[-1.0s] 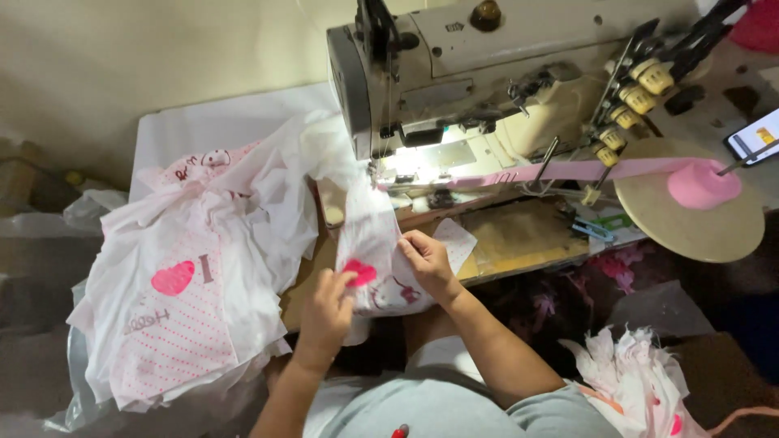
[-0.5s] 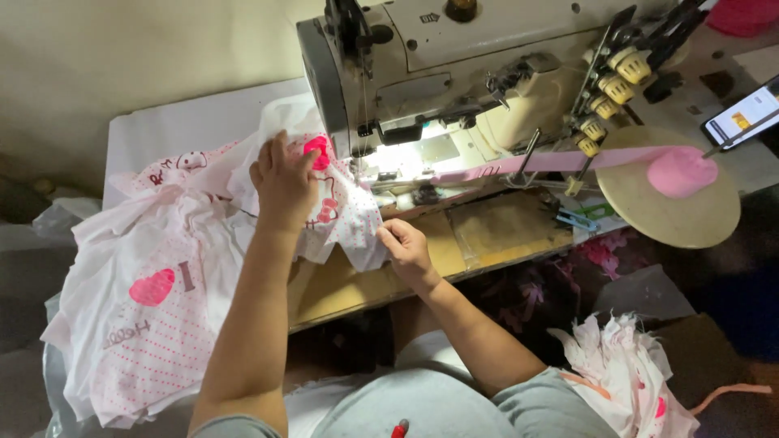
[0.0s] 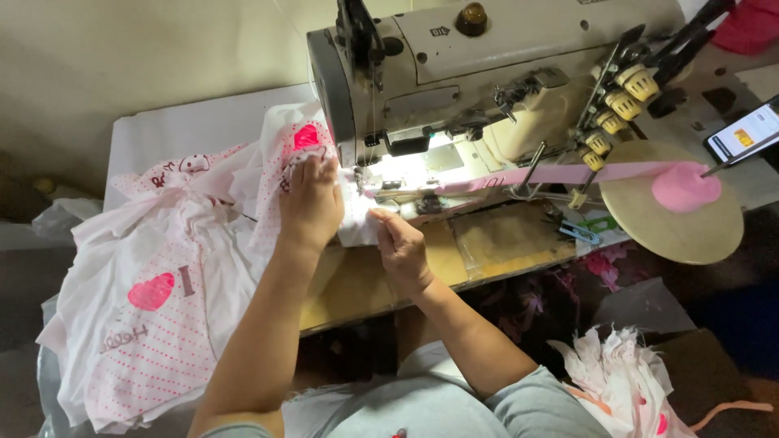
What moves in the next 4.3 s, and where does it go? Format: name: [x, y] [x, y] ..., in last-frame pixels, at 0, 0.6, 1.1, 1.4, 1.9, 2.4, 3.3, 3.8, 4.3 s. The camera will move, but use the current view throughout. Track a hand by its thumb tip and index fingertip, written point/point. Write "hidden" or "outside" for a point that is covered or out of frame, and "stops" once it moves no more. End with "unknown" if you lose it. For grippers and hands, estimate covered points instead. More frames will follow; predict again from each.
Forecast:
white and pink printed shirt with pink trim: [310, 164] [315, 239] [418, 281] [295, 288] [272, 260] [304, 237] [329, 234] [326, 232] [319, 239]
left hand: [336, 186]/[335, 165] [314, 273]/[318, 278] [334, 360]/[335, 327] [303, 275]/[317, 275] [285, 263]/[285, 269] [343, 236]/[349, 204] [345, 224]/[338, 200] [351, 299]/[358, 278] [303, 305]/[297, 295]
right hand: [382, 224]/[369, 209] [386, 247]/[374, 237] [487, 242]/[482, 243] [310, 298]/[292, 264] [333, 304]/[332, 298] [388, 274]/[388, 279] [387, 272]/[387, 275] [362, 249]/[360, 231] [384, 261]/[393, 252]

